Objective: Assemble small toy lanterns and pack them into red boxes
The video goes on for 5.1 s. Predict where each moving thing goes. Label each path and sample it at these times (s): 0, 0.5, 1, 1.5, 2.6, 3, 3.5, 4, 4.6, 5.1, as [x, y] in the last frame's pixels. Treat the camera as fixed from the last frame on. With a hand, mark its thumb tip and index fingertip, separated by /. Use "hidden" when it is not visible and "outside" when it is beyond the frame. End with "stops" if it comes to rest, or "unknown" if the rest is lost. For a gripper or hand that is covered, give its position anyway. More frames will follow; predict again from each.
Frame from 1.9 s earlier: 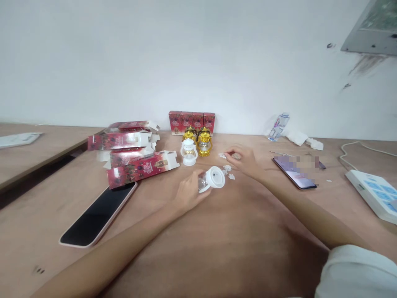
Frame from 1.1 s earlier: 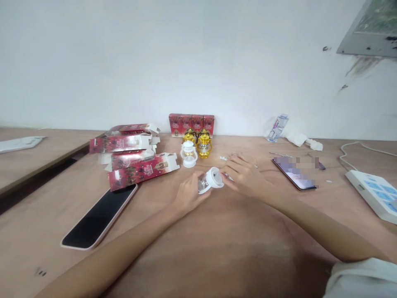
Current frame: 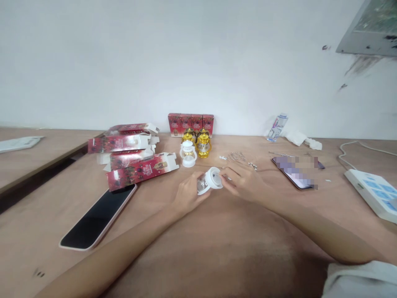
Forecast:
white toy lantern: [209, 180] [213, 184] [203, 171] stops
thin wire handle: hidden hidden hidden hidden hidden [246, 147] [246, 149] [241, 147] [251, 150] [255, 151]
left hand: [208, 189]/[205, 175] [210, 192]/[210, 176] [204, 180]/[196, 168] [203, 176]/[192, 168] [204, 175]/[196, 169] [200, 171]/[195, 165] [201, 172]/[196, 166] [203, 173]/[199, 167] stops
right hand: [223, 174]/[224, 180] [222, 176]/[225, 176] [243, 157]/[240, 159] [236, 163]/[234, 162] [248, 146]/[249, 146] [253, 143]/[255, 142] [247, 144]/[248, 148] [241, 145]/[243, 149] [249, 149]/[250, 151] [256, 147]/[260, 150]

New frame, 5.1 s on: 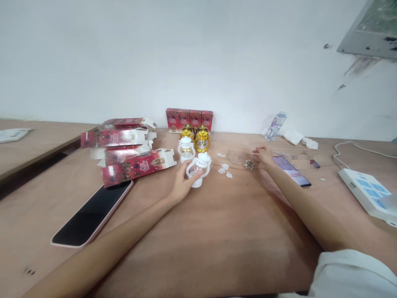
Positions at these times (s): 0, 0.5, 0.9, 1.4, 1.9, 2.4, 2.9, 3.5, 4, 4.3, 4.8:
thin wire handle: [253, 149] [248, 146] [250, 148] [249, 147] [223, 147] [221, 150] [218, 159] [217, 166] [219, 167] [222, 166] [222, 168]
left hand: [202, 171]/[197, 165] [202, 171]/[197, 165] [204, 172]/[197, 165] [203, 172]/[198, 165] [203, 173]/[203, 169] [202, 172]/[202, 168] [203, 173]/[201, 166] [206, 176]/[203, 167] [207, 178]/[204, 167] [209, 181]/[206, 168] [207, 178]/[204, 164]
right hand: [254, 145]/[258, 148] [255, 139]/[258, 143] [255, 147]/[258, 149] [254, 141]/[256, 146] [226, 145]/[229, 149] [225, 149]/[229, 154] [219, 159]/[224, 164] [212, 174]/[216, 181] [212, 182]/[216, 186] [218, 183]/[225, 187] [219, 184]/[226, 189]

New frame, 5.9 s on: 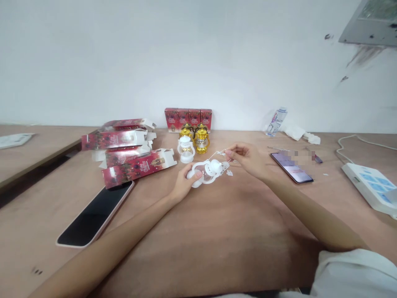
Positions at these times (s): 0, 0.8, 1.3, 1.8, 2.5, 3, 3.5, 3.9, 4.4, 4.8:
white toy lantern: [207, 171] [231, 181] [240, 188] [246, 181] stops
red cardboard lantern box: [138, 169] [138, 169] [150, 167] [199, 191] [186, 198] [182, 198] [183, 197] [186, 195] [188, 196] [193, 189]
left hand: [203, 171]/[202, 167] [189, 165]/[182, 147] [171, 167]/[166, 149] unknown
right hand: [224, 153]/[225, 157] [223, 165]/[222, 160] [227, 176]/[224, 169] [218, 183]/[208, 183] [216, 191]/[208, 183] [205, 197]/[201, 193] [203, 197]/[198, 191] [201, 196]/[202, 186] [203, 196]/[206, 189] [207, 190]/[210, 185]

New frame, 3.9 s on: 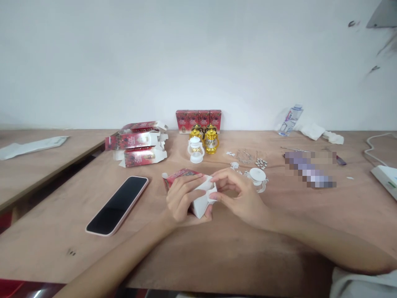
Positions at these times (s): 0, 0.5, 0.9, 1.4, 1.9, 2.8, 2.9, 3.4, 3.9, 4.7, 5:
white toy lantern: [255, 180] [255, 180] [255, 180] [255, 180] [255, 180] [237, 154] [234, 150] [232, 153] [229, 156] [233, 152] [235, 154]
red cardboard lantern box: [195, 191] [196, 192] [201, 186] [204, 192] [194, 175] [227, 185] [227, 183] [227, 181] [228, 180] [228, 187] [229, 187]
left hand: [211, 203]/[207, 194] [214, 205]/[204, 199] [215, 203]/[215, 188] [212, 212]/[213, 210] [190, 171]/[167, 146] [229, 185]/[212, 156] [229, 182]/[211, 157] [231, 181]/[213, 159] [233, 181]/[217, 158] [229, 180]/[221, 161] [229, 177]/[221, 162]
right hand: [210, 195]/[211, 184] [212, 194]/[214, 188] [216, 189]/[219, 184] [211, 208]/[204, 174] [208, 212]/[192, 205] [257, 145]/[248, 130] [247, 138]/[241, 128] [241, 145]/[232, 134] [225, 154]/[219, 146] [239, 136]/[230, 129] [243, 148]/[226, 127]

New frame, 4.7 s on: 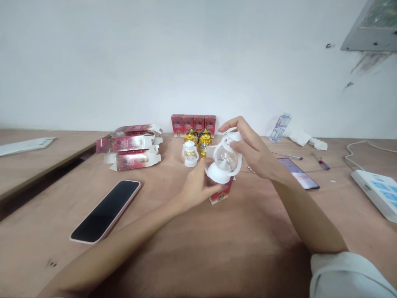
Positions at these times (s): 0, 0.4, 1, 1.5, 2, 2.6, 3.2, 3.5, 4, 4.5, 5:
white toy lantern: [225, 156] [227, 158] [224, 156] [223, 156] [212, 155] [211, 152] [214, 155] [220, 159] [222, 150] [222, 155] [219, 160]
red cardboard lantern box: [220, 190] [220, 190] [220, 188] [220, 187] [217, 187] [217, 183] [218, 184] [219, 188] [220, 181] stops
left hand: [223, 184]/[214, 165] [222, 180]/[215, 167] [222, 182]/[213, 162] [221, 174]/[216, 166] [221, 169]/[213, 164] [215, 165]/[211, 160] [217, 168]/[213, 162] [222, 177]/[218, 164] [225, 179]/[210, 151] [223, 180]/[205, 165] [224, 180]/[209, 162]
right hand: [231, 141]/[222, 135] [234, 153]/[219, 133] [226, 159]/[217, 135] [230, 151]/[223, 135] [215, 149]/[219, 139] [228, 148]/[233, 153] [233, 154]/[234, 148] [228, 173]/[215, 145] [219, 157]/[227, 139] [214, 155]/[220, 138] [216, 167]/[210, 145]

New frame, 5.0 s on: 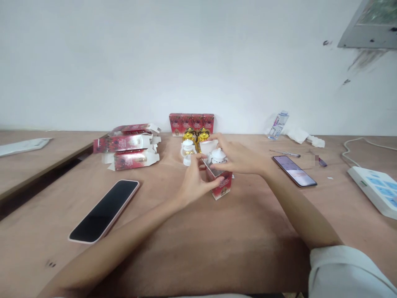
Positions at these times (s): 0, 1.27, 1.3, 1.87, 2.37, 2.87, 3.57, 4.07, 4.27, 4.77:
white toy lantern: [188, 151] [188, 151] [188, 151] [188, 151] [188, 151] [188, 151] [186, 152] [187, 153] [193, 163] [200, 164]
red cardboard lantern box: [220, 179] [213, 180] [213, 180] [211, 179] [211, 180] [230, 118] [219, 126] stops
left hand: [222, 178]/[207, 160] [215, 190]/[207, 165] [215, 190]/[204, 164] [214, 190]/[203, 157] [216, 191]/[203, 159] [219, 189]/[216, 168] [197, 169]/[187, 160] [195, 159]/[186, 152] [193, 171]/[187, 160] [198, 173]/[191, 168]
right hand: [214, 166]/[208, 144] [214, 168]/[200, 161] [213, 167]/[200, 160] [213, 169]/[203, 159] [212, 180]/[200, 165] [228, 121]/[228, 99] [228, 142]/[224, 135] [237, 169]/[232, 165] [250, 166]/[246, 161] [250, 167]/[249, 168]

